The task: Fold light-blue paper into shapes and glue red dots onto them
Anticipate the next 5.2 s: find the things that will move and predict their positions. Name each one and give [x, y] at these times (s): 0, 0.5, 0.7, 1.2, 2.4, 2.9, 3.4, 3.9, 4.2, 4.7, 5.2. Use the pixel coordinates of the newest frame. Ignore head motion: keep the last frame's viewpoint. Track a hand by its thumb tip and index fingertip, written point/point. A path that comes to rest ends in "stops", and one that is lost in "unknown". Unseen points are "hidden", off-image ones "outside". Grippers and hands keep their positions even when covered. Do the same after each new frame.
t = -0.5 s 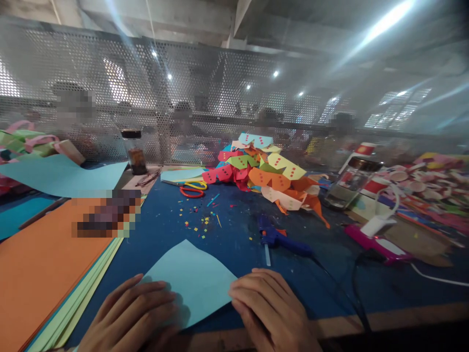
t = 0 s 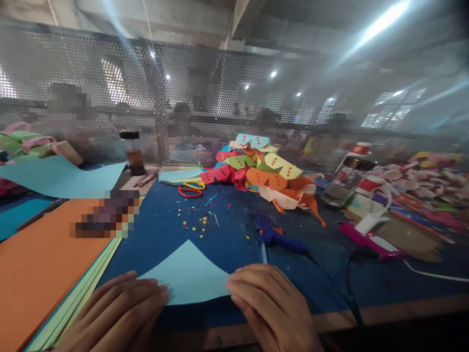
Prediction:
light-blue triangular paper: [189, 277] [190, 269] [200, 256] [190, 279] [186, 277] [187, 275] stops
right hand: [241, 293]/[228, 293] [245, 274]/[228, 270] [256, 256]/[241, 252] [238, 307]/[227, 308] [201, 306]/[203, 309] [192, 310]/[201, 306] [195, 298]/[199, 305] [194, 300]/[199, 303] [193, 297]/[200, 302] stops

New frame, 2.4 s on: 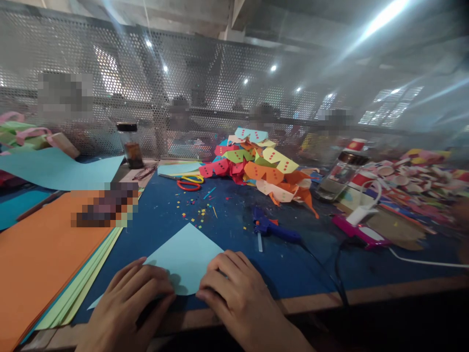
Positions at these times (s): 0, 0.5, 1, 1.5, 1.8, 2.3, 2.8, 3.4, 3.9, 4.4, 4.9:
left hand: [171, 294]/[172, 292] [172, 291]/[171, 289] [173, 291]/[172, 286] [173, 289]/[171, 286] [173, 289]/[170, 286] [175, 287]/[169, 286] [180, 285]/[168, 288] [174, 291]/[168, 285] [163, 298]/[159, 288] [164, 296]/[160, 290] [168, 293]/[163, 289]
right hand: [201, 288]/[202, 291] [193, 292]/[200, 288] [195, 281]/[199, 287] [194, 283]/[199, 286] [193, 281]/[200, 285] [193, 281]/[198, 285] [194, 280]/[199, 284] [212, 280]/[215, 285] [215, 280]/[217, 288] [196, 291]/[198, 291] [190, 291]/[194, 292]

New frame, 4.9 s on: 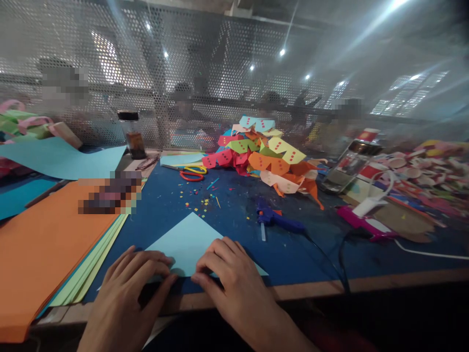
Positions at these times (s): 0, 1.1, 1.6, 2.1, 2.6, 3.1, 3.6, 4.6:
left hand: [173, 277]/[168, 274] [179, 275]/[177, 272] stops
right hand: [194, 276]/[198, 277] [194, 273]/[199, 276] [200, 272]/[207, 274] [204, 272]/[211, 275] [209, 272]/[213, 273] [218, 269]/[222, 273] [223, 268]/[227, 272] [229, 268]/[233, 272]

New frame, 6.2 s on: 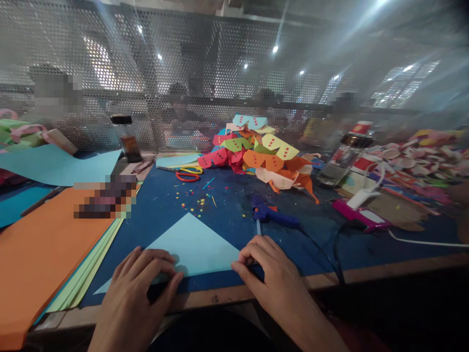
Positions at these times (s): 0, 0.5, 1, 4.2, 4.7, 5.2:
left hand: [180, 275]/[173, 273] [166, 281]/[162, 274] [149, 284]/[145, 275] unknown
right hand: [238, 260]/[242, 266] [240, 260]/[244, 267] [239, 258]/[243, 265] [257, 260]/[245, 261] [267, 262]/[247, 263] [266, 263]/[246, 264]

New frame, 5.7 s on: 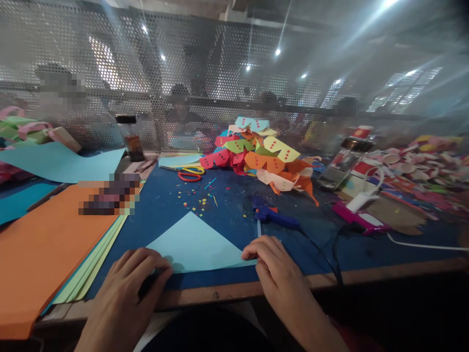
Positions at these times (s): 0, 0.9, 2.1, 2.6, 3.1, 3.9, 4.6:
left hand: [169, 270]/[168, 270] [179, 268]/[167, 270] [184, 267]/[166, 271] [184, 267]/[166, 271] [182, 266]/[167, 271] [178, 265]/[172, 271] [168, 266]/[164, 271]
right hand: [264, 258]/[247, 262] [196, 264]/[203, 267] [245, 260]/[239, 260] [272, 260]/[256, 255] [232, 273]/[213, 275] [227, 274]/[211, 276] [228, 272]/[213, 276]

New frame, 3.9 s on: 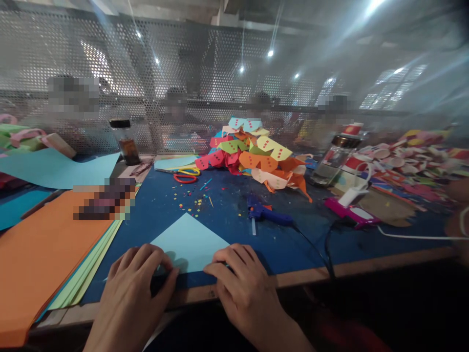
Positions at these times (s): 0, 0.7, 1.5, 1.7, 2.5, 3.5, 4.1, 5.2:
left hand: [173, 266]/[168, 272] [164, 267]/[159, 272] [136, 276]/[130, 270] [127, 276]/[125, 268] [98, 280]/[115, 272] [169, 269]/[173, 275] [169, 269]/[171, 275] [167, 269]/[162, 273]
right hand: [221, 272]/[207, 275] [222, 270]/[208, 274] [225, 270]/[208, 274] [225, 271]/[208, 274] [226, 269]/[207, 273] [209, 265]/[205, 268] [207, 259]/[207, 265] [207, 263]/[212, 269]

